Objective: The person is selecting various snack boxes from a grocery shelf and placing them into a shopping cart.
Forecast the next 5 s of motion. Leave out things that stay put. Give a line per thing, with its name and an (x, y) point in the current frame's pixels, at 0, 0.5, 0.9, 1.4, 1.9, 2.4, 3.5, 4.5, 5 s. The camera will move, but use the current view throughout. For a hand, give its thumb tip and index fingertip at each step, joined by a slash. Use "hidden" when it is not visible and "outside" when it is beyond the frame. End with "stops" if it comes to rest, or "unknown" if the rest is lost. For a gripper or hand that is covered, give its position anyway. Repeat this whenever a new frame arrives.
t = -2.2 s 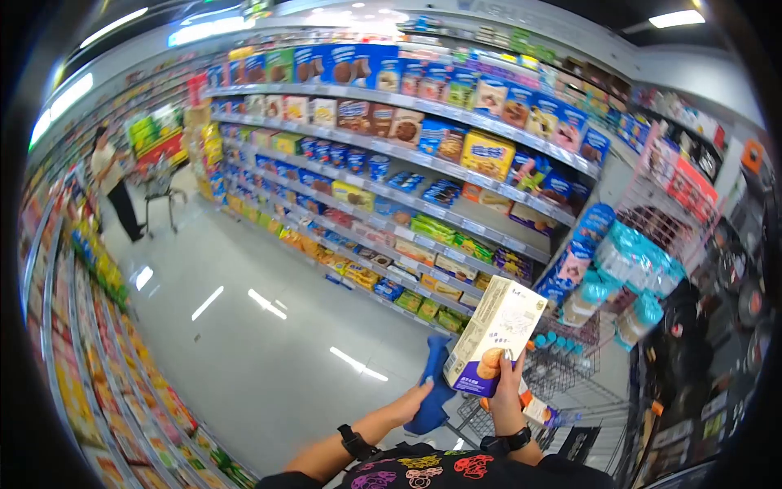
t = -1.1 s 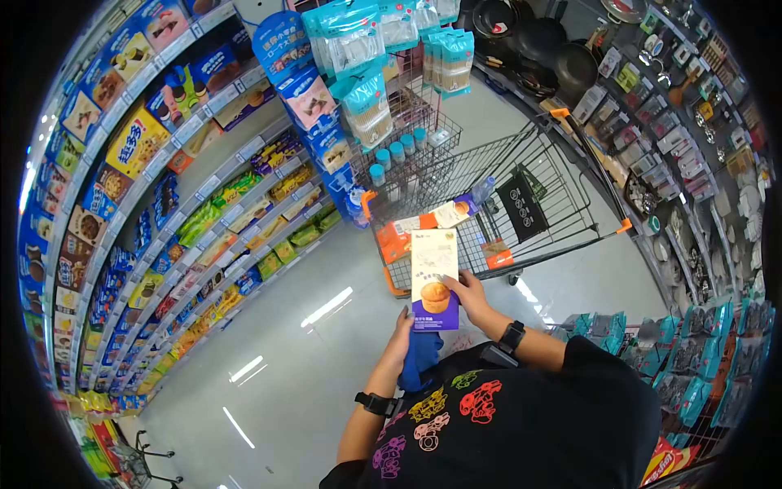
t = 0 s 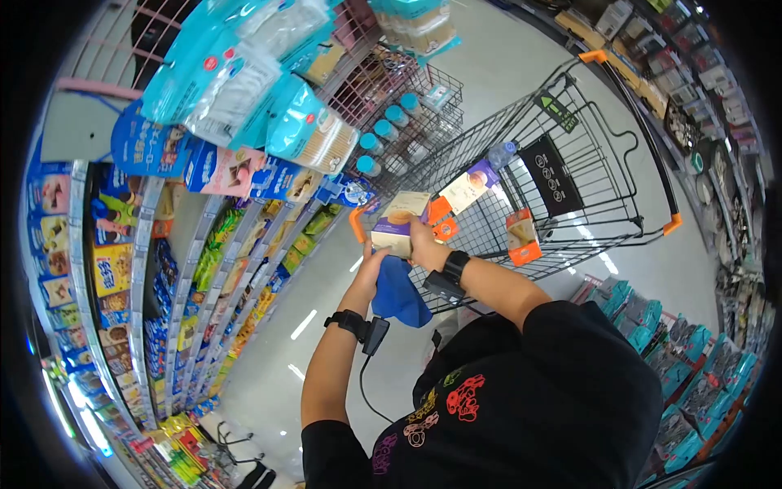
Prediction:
cream and purple cake box: (401, 224) (401, 222) (412, 229) (434, 219) stops
orange and white egg roll box: (522, 237) (522, 237) (522, 237) (522, 237) (522, 237) (526, 227) (518, 234) (302, 396) (274, 420)
blue cloth: (398, 293) (404, 299) (407, 314) (417, 313) (467, 284) (510, 266) (494, 287) (334, 445) (295, 481)
left hand: (389, 250)/(382, 236) (392, 258)/(377, 240) (409, 288)/(382, 267) (419, 293)/(406, 270) (478, 264)/(473, 253) (510, 244)/(506, 248) (472, 263)/(479, 261) (316, 440)/(315, 441) (287, 478)/(290, 481)
right hand: (409, 215)/(408, 219) (401, 229)/(417, 233) (414, 255)/(413, 251) (425, 265)/(434, 252) (525, 233)/(536, 229) (523, 237)/(526, 243) (548, 258)/(535, 245) (347, 402)/(317, 386) (317, 433)/(292, 412)

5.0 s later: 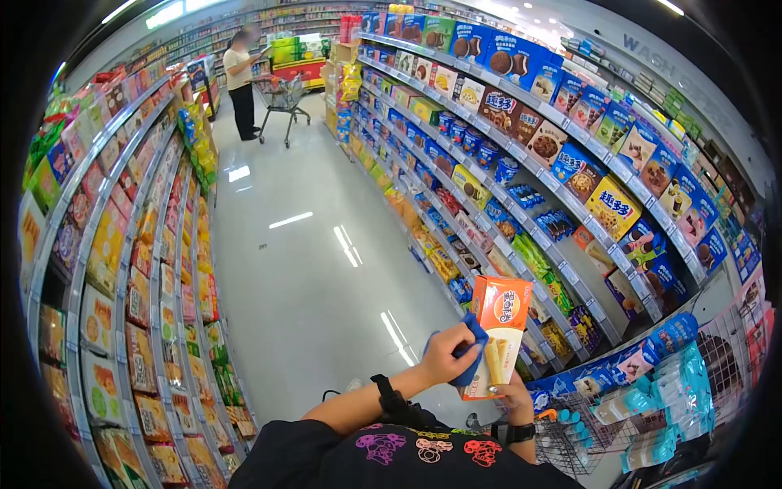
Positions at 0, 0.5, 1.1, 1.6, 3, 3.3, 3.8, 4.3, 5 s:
orange and white egg roll box: (496, 336) (466, 295) (476, 291) (434, 281) (424, 277) (429, 274) (452, 294) (457, 260) (433, 262)
blue cloth: (464, 351) (414, 292) (400, 293) (385, 252) (374, 223) (388, 232) (419, 244) (416, 258) (408, 243)
left hand: (476, 345)/(467, 344) (423, 294)/(416, 294) (414, 297)/(402, 292) (390, 223)/(389, 226) (364, 210)/(381, 199) (379, 232)/(382, 216) (407, 246)/(404, 251) (412, 266)/(411, 268) (402, 249)/(404, 235)
right hand: (493, 391)/(491, 355) (442, 342)/(448, 315) (446, 320)/(452, 303) (405, 312)/(425, 294) (390, 309)/(401, 293) (394, 302)/(403, 289) (409, 308)/(422, 296) (427, 291)/(450, 277) (418, 302)/(445, 285)

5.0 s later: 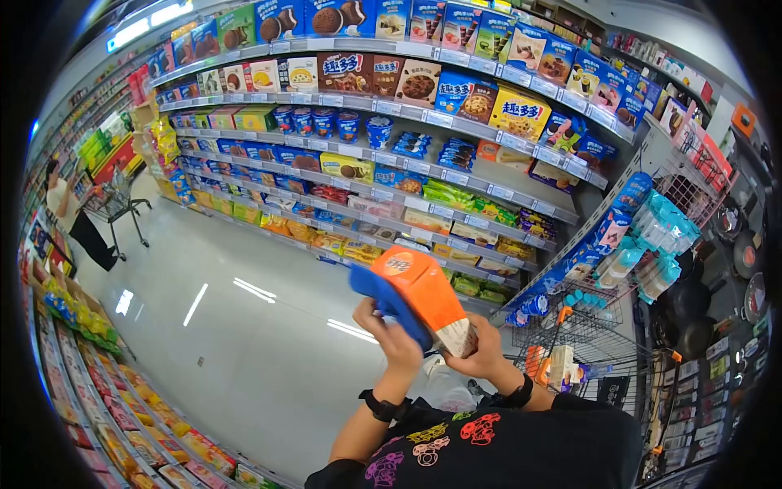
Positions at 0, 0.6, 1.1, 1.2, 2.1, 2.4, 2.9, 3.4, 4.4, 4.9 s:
orange and white egg roll box: (424, 300) (520, 297) (463, 297) (439, 302) (251, 354) (218, 377) (222, 386) (259, 291) (310, 220) (303, 265)
blue cloth: (389, 306) (472, 315) (424, 327) (378, 360) (288, 456) (280, 475) (214, 458) (275, 322) (285, 228) (261, 290)
left hand: (392, 319)/(375, 298) (467, 339)/(457, 297) (427, 344)/(410, 311) (414, 350)/(395, 317) (302, 430)/(261, 424) (287, 448)/(240, 451) (217, 453)/(183, 462) (248, 328)/(228, 325) (298, 206)/(266, 194) (260, 279)/(251, 281)
right hand: (445, 350)/(462, 316) (498, 350)/(505, 313) (468, 342)/(448, 320) (463, 343)/(440, 325) (302, 367)/(278, 358) (270, 391)/(249, 383) (250, 394)/(231, 386) (293, 300)/(269, 273) (332, 222)/(308, 224) (325, 258)/(308, 259)

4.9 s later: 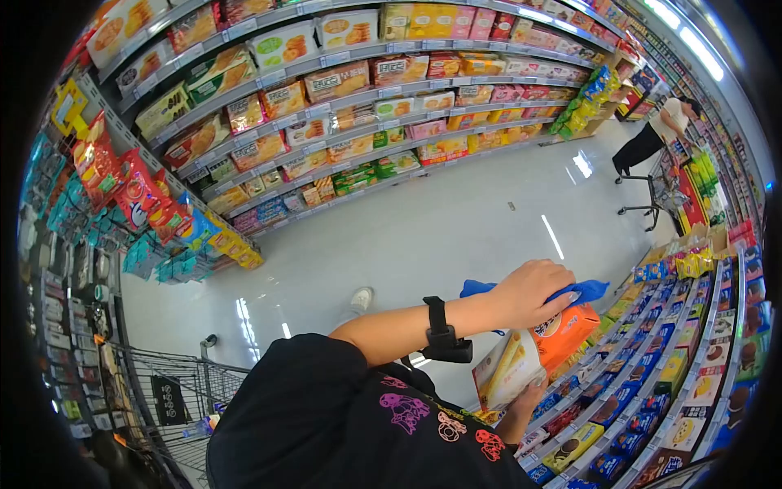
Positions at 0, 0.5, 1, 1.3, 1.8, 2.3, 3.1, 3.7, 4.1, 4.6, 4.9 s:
orange and white egg roll box: (538, 352) (521, 360) (528, 380) (576, 373) (573, 352) (568, 297) (589, 303) (560, 286) (559, 283) (568, 267) (573, 267)
blue cloth: (556, 293) (544, 307) (569, 336) (515, 390) (485, 383) (498, 330) (501, 310) (480, 264) (462, 267) (464, 268) (477, 262)
left hand: (566, 298)/(568, 289) (567, 315)/(557, 312) (566, 356)/(587, 322) (557, 360)/(569, 344) (547, 341)/(555, 363) (568, 288)/(578, 307) (555, 263)/(563, 300) (521, 211)/(541, 258) (516, 219)/(530, 266) (507, 223)/(520, 258) (507, 237)/(518, 261)
right hand: (529, 376)/(539, 360) (524, 380)/(531, 358) (530, 388)/(542, 369) (554, 397)/(582, 383) (529, 388)/(575, 369) (527, 336)/(581, 315) (543, 323)/(579, 308) (512, 298)/(546, 287) (510, 293)/(540, 283) (546, 277)/(562, 273) (546, 277)/(569, 279)

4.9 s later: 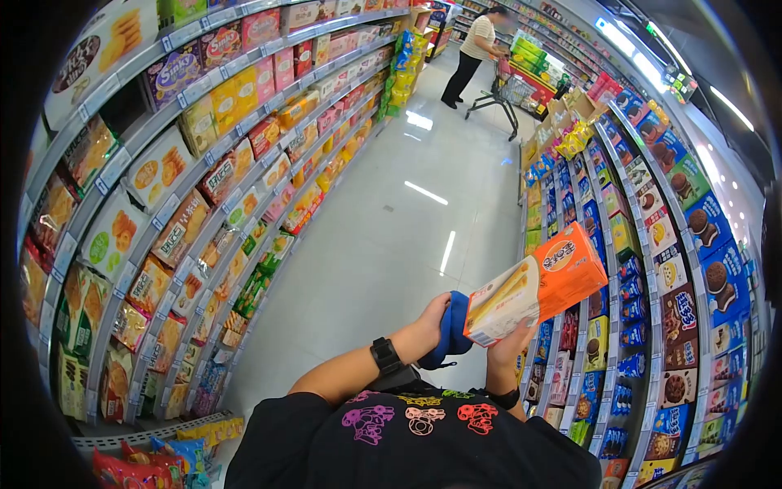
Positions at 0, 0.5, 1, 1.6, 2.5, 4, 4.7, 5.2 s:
orange and white egg roll box: (536, 287) (521, 271) (518, 290) (567, 400) outside outside outside outside
blue cloth: (451, 330) (446, 346) (444, 348) (487, 404) outside outside outside outside
left hand: (459, 293)/(480, 303) (464, 303)/(482, 309) (463, 312)/(477, 320) (513, 399)/(512, 410) outside outside outside outside
right hand: (523, 313)/(536, 296) (500, 308)/(515, 287) (506, 326)/(516, 301) (573, 405)/(589, 410) outside outside outside outside

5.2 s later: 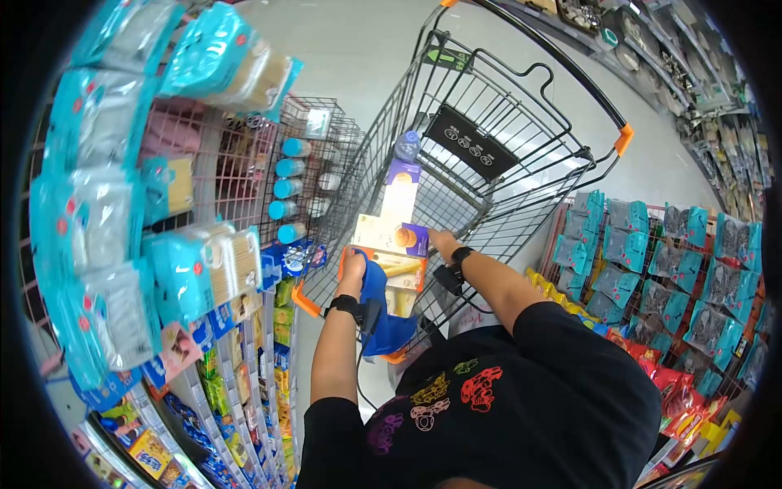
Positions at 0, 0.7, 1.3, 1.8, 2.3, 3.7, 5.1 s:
cream and purple cake box: (391, 236) (391, 236) (381, 374) outside outside (238, 464) (200, 444)
blue cloth: (384, 312) (390, 298) (399, 461) outside outside (279, 479) (197, 475)
left hand: (360, 256)/(356, 244) (367, 258)/(355, 238) (398, 457)/(390, 460) outside outside (253, 476)/(237, 467) (206, 475)/(202, 476)
right hand: (429, 234)/(431, 235) (413, 235)/(414, 236) (416, 327)/(395, 340) outside/(344, 483) outside (265, 485)/(235, 459) (213, 445)/(194, 442)

